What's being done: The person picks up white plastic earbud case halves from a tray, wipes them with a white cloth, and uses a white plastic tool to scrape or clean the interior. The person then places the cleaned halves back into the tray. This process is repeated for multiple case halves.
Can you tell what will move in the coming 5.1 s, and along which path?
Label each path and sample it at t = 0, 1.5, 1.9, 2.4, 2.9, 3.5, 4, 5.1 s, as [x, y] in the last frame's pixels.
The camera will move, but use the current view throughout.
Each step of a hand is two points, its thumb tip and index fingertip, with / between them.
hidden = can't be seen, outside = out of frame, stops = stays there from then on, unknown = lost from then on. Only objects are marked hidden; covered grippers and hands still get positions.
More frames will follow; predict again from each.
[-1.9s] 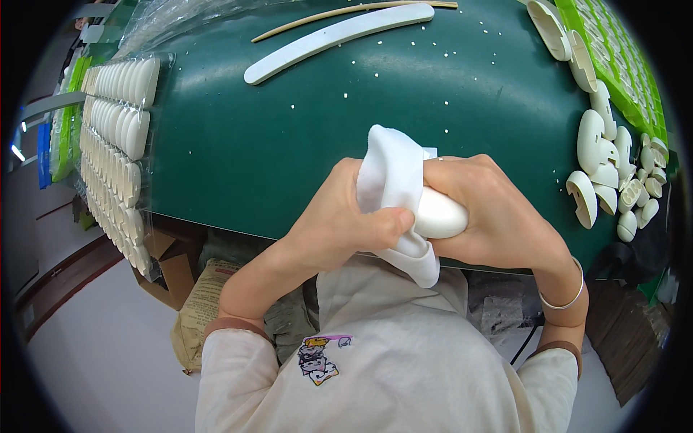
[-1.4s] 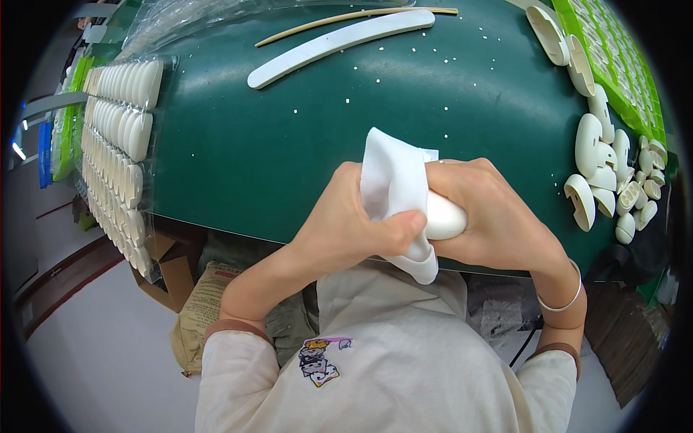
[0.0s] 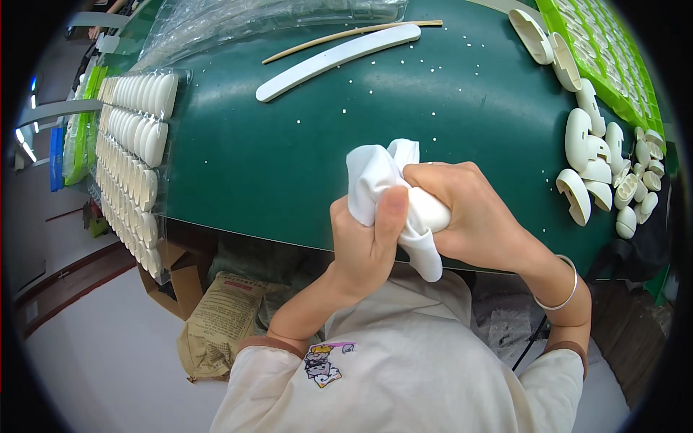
white cloth: [386, 184] [384, 178] [383, 168] [378, 165] [393, 200] [387, 171] [381, 194] [358, 203]
left hand: [402, 196]/[407, 192] [412, 186]/[408, 182] [405, 170]/[401, 185] [401, 157]/[403, 180] [405, 154]/[401, 185] [417, 171]/[405, 178] [332, 163]/[389, 163] [381, 207]/[349, 174]
right hand: [411, 223]/[421, 205] [414, 218]/[415, 201] [406, 218]/[408, 202] [412, 221]/[412, 205] [406, 216]/[412, 202] [412, 217]/[412, 203] [420, 242]/[409, 210] [397, 230]/[404, 205]

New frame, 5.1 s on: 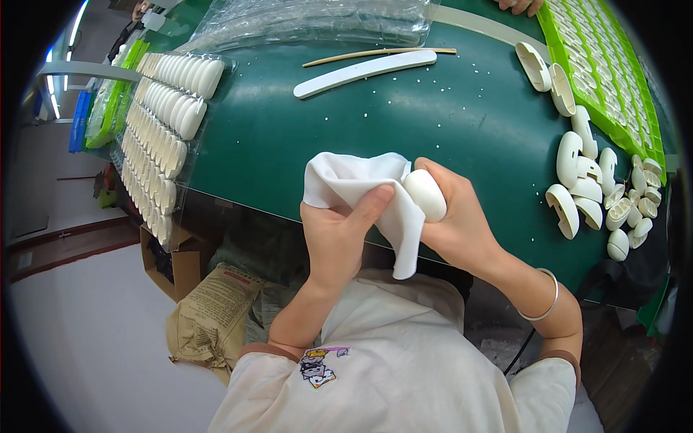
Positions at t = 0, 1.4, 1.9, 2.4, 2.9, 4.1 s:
white cloth: [368, 186] [403, 172] [405, 171] [397, 172] [392, 175] [370, 159]
left hand: [386, 191]/[364, 163] [425, 185]/[430, 170] [433, 193]/[436, 165] [422, 195]/[427, 177] [413, 206]/[419, 180] [355, 130]/[366, 140]
right hand: [398, 215]/[406, 196] [412, 201]/[430, 191] [412, 197]/[429, 186] [410, 202]/[426, 188] [407, 207]/[424, 190] [419, 212]/[427, 192]

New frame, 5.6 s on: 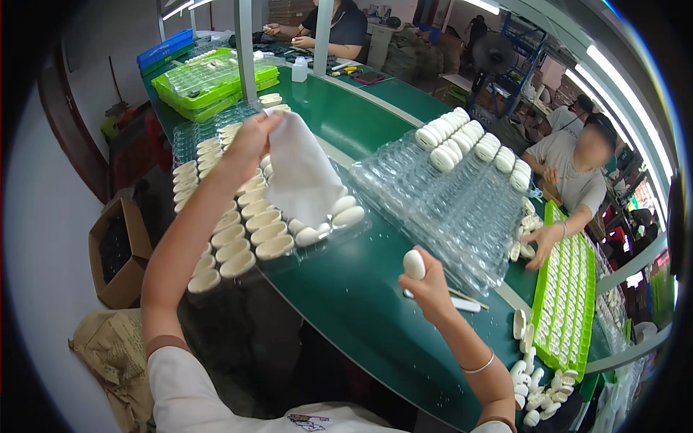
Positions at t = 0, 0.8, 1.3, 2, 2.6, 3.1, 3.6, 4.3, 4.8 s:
white cloth: [300, 173] [294, 69] [296, 72] [316, 66] [430, 298] [454, 373] [431, 361] [436, 359] [437, 356]
white earbud case half: [414, 264] hidden hidden [365, 258] [481, 330] [461, 349] [440, 366] [440, 372] [439, 374]
left hand: [280, 113]/[290, 118] [289, 63]/[287, 65] [292, 65]/[291, 65] [308, 55]/[315, 60] [412, 244]/[431, 256] [452, 385]/[459, 369] [436, 372]/[438, 359] [449, 377]/[441, 356] [450, 368]/[441, 356]
right hand: [399, 278]/[409, 269] [342, 305]/[350, 299] [337, 356]/[341, 359] [352, 251]/[365, 253] [467, 340]/[475, 335] [441, 363]/[450, 364] [427, 366]/[442, 362] stops

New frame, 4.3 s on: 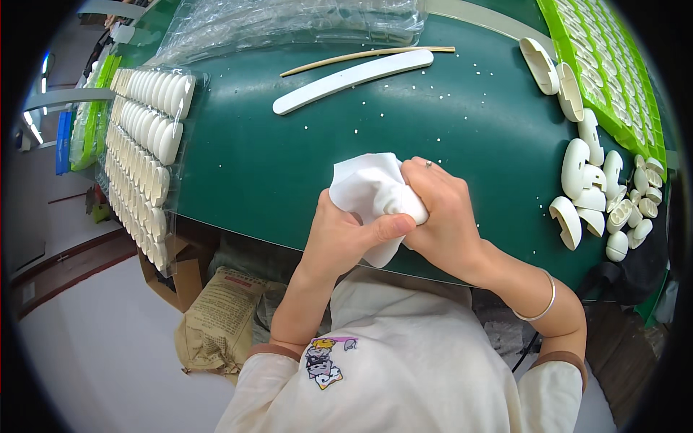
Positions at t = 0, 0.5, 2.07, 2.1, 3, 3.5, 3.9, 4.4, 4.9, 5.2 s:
white cloth: [370, 193] [365, 189] [369, 171] [369, 167] [375, 184] [363, 176] [358, 190] stops
white earbud case half: [412, 206] [410, 211] [417, 201] [418, 199] [418, 197] [428, 199] [433, 182] [433, 182] [423, 192] [426, 193]
flat white file tool: [352, 77] [352, 77] [352, 77] [352, 77] [352, 77] [352, 77] [352, 77] [342, 65] [364, 154] [402, 161]
left hand: [412, 224]/[397, 177] [404, 204]/[396, 177] [387, 173]/[410, 178] [386, 167]/[409, 177] [392, 183]/[408, 175] [351, 142]/[370, 160] [298, 99]/[281, 93] [336, 94]/[335, 57] [348, 200]/[344, 145] [375, 217]/[386, 173]
right hand: [392, 206]/[404, 190] [389, 207]/[400, 193] [390, 202]/[411, 190] [391, 201]/[412, 190] [390, 205]/[409, 192] [404, 202]/[428, 196] [407, 193]/[434, 183] [406, 192]/[425, 176] [402, 198]/[423, 189] [398, 206]/[410, 185]

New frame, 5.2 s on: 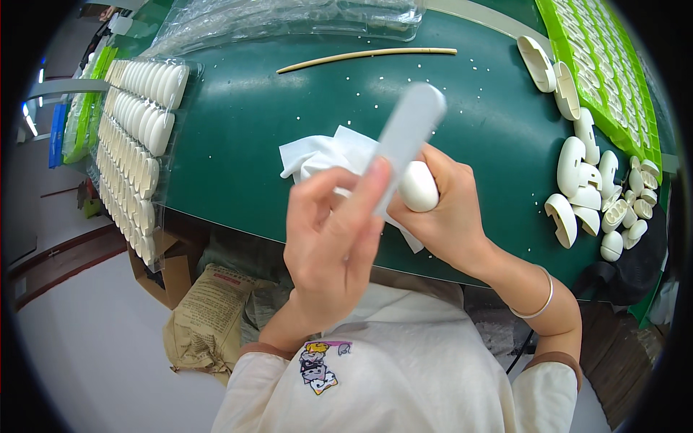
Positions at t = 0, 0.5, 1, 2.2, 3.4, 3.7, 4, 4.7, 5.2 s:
white earbud case half: [419, 186] [417, 200] [417, 202] [401, 181] [408, 224] [410, 237] [412, 214] [411, 206] [387, 221]
flat white file tool: [395, 152] [415, 149] [414, 153] [416, 166] [290, 58] stops
left hand: [366, 209]/[379, 161] [383, 198]/[407, 156] [382, 203]/[401, 164] [389, 217]/[416, 178] [489, 135]/[474, 77] [322, 85]/[323, 77] [356, 185]/[384, 202] [432, 241]/[401, 193] [391, 255]/[369, 210]
right hand: [389, 199]/[403, 178] [381, 201]/[386, 180] [380, 201]/[385, 178] [385, 195]/[394, 178] [383, 203]/[391, 182] [382, 240]/[409, 231] [384, 233]/[399, 210] [365, 238]/[391, 208] [367, 241]/[388, 203]

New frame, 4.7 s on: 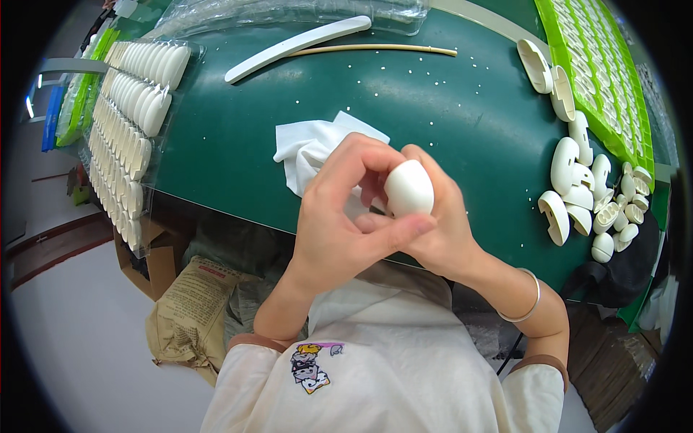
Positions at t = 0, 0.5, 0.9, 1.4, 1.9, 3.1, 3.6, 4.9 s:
white earbud case half: [409, 189] [384, 204] [357, 203] [366, 202] [404, 195] [387, 178] [362, 195] [97, 157]
left hand: [429, 226]/[399, 176] [387, 238]/[368, 190] [364, 252]/[310, 187] [346, 224]/[331, 169] [389, 220]/[385, 157] [373, 224]/[386, 160] [367, 235]/[298, 159] [92, 164]/[93, 161]
right hand: [361, 220]/[388, 192] [362, 225]/[386, 186] [370, 233]/[398, 193] [368, 237]/[398, 204] [391, 234]/[405, 179] [443, 130]/[393, 168] [397, 219]/[373, 148] [422, 152]/[419, 169]

